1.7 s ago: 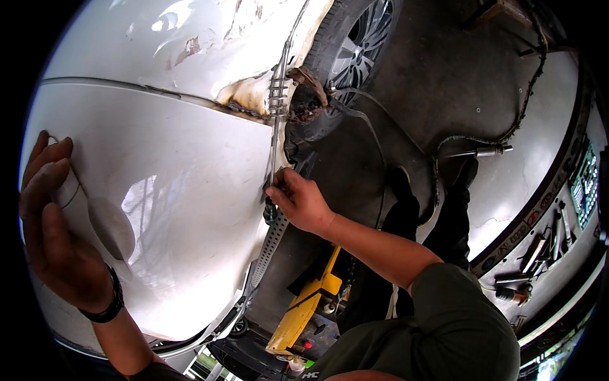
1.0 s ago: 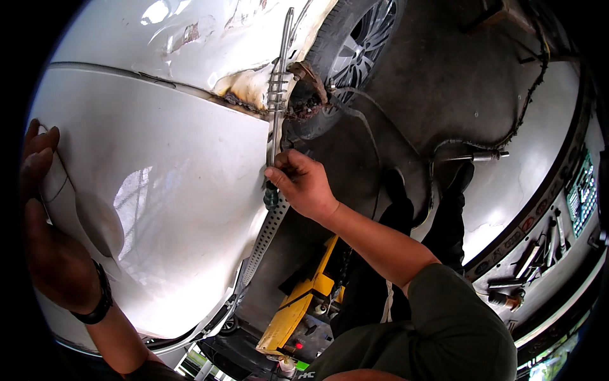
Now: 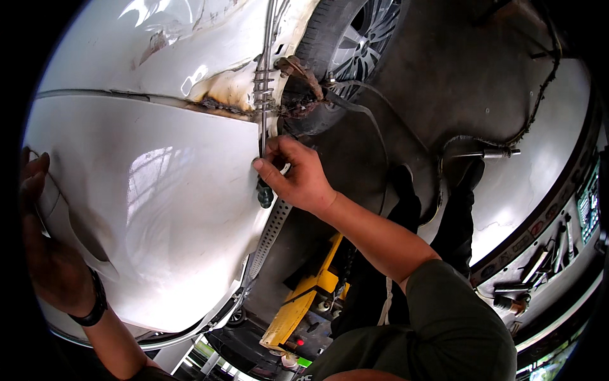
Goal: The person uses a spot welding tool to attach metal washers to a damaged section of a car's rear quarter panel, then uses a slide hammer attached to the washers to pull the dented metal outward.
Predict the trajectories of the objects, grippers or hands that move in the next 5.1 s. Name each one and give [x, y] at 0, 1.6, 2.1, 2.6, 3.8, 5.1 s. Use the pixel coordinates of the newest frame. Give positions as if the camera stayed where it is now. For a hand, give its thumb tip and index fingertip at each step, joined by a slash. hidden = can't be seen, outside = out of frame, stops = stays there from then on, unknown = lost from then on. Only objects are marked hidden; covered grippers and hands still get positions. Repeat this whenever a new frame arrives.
long screwdriver with green handle: [264, 112] [264, 161] stops
steel slide hammer: [478, 154] [473, 154] [475, 167] [484, 180] [470, 156] [477, 172]
right hand: [260, 163]/[269, 157] [460, 165]/[459, 158] [460, 175]/[460, 173] [480, 188]/[483, 189] [439, 343]/[478, 318] [420, 188]/[439, 189]

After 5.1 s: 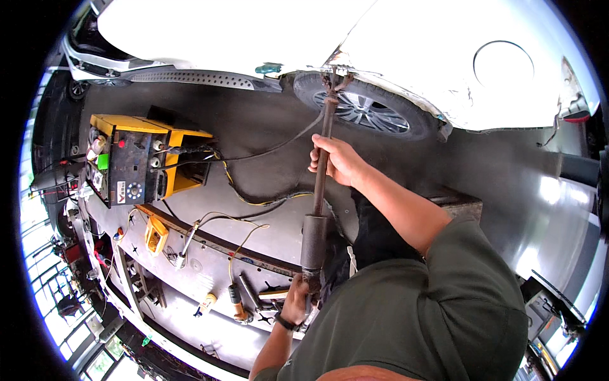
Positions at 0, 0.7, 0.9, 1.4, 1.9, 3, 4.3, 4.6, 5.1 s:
steel slide hammer: [321, 181] [305, 200] [308, 187] [296, 202] [297, 191] [284, 193] [349, 224] [405, 232] [422, 196]
left hand: [305, 282]/[312, 277] [305, 308]/[300, 306] [298, 309]/[294, 304] [291, 311]/[287, 307] [280, 297]/[279, 293] [265, 301]/[263, 298] [293, 268]/[284, 263] [280, 226]/[279, 218] outside
right hand: [315, 138]/[316, 147] [289, 216]/[287, 213] [293, 200]/[281, 187] [312, 94]/[308, 105] [281, 207]/[276, 202] [266, 214]/[259, 201] [296, 267]/[303, 273] [365, 211]/[363, 224] [405, 175]/[404, 187]

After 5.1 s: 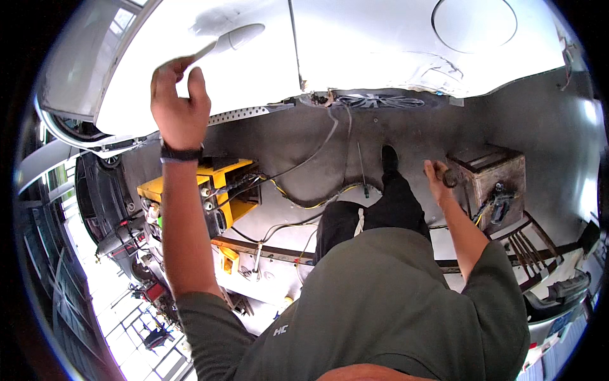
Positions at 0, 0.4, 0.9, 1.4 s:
steel slide hammer: [448, 178] [427, 203] [359, 234] [345, 227]
left hand: [193, 68]/[190, 59] [218, 19]/[216, 15] [244, 31]/[247, 17] [234, 23]/[227, 6]
right hand: [426, 162]/[430, 172] [415, 185]/[415, 193] [354, 216]/[355, 222] [342, 212]/[342, 215]

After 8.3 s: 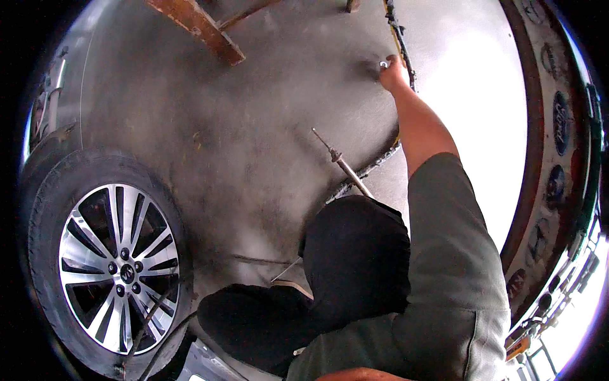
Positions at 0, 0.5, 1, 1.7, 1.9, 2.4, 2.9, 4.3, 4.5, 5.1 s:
small metal washer: [383, 65] [351, 102] hidden hidden hidden hidden hidden hidden hidden hidden
small metal washer: hidden hidden hidden hidden hidden hidden [383, 311] [374, 312] [366, 315] [366, 313]
right hand: [383, 68]/[389, 60] [344, 94]/[346, 95] [345, 249]/[338, 257] [343, 349]/[340, 348] [350, 345]/[343, 347] [339, 343]/[337, 342] [331, 323]/[328, 327] [363, 314]/[375, 309] [366, 316]/[368, 314] [364, 312]/[367, 314]

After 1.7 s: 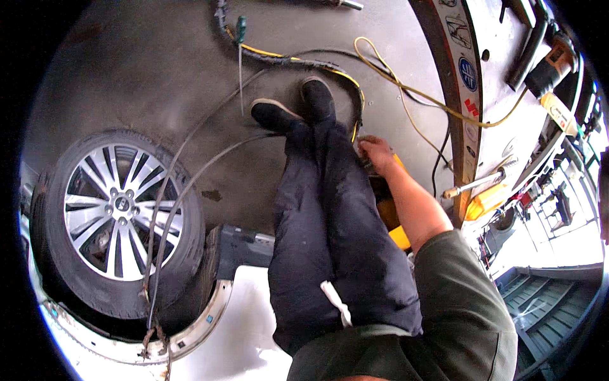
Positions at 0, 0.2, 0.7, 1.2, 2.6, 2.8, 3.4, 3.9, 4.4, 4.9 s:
small metal washer: hidden hidden hidden [401, 96] [388, 99] [380, 104] [380, 103] hidden hidden hidden
right hand: [361, 139]/[357, 141] [368, 133]/[364, 140] [370, 147]/[368, 148] [356, 136]/[356, 141] [378, 106]/[388, 96] [381, 105]/[383, 102] [376, 102]/[383, 104] [370, 105]/[375, 105] [366, 103]/[372, 106] [368, 99]/[373, 102]

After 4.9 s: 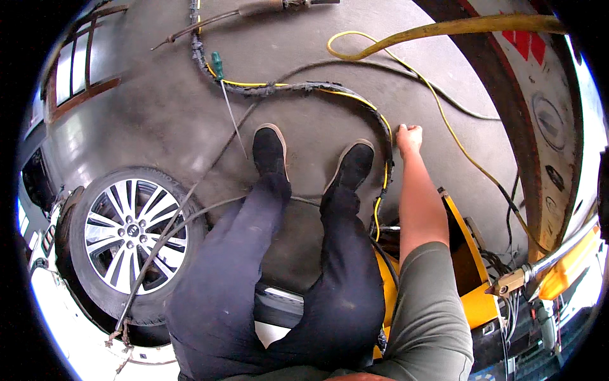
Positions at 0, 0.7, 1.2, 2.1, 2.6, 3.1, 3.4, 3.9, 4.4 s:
right hand: [399, 125]/[408, 127] [335, 178]/[344, 179] [132, 292]/[130, 278] [94, 323]/[100, 321] [127, 361]/[123, 338] [101, 337]/[105, 332] [111, 344]/[112, 335] [102, 339]/[109, 334] [183, 101]/[186, 97]

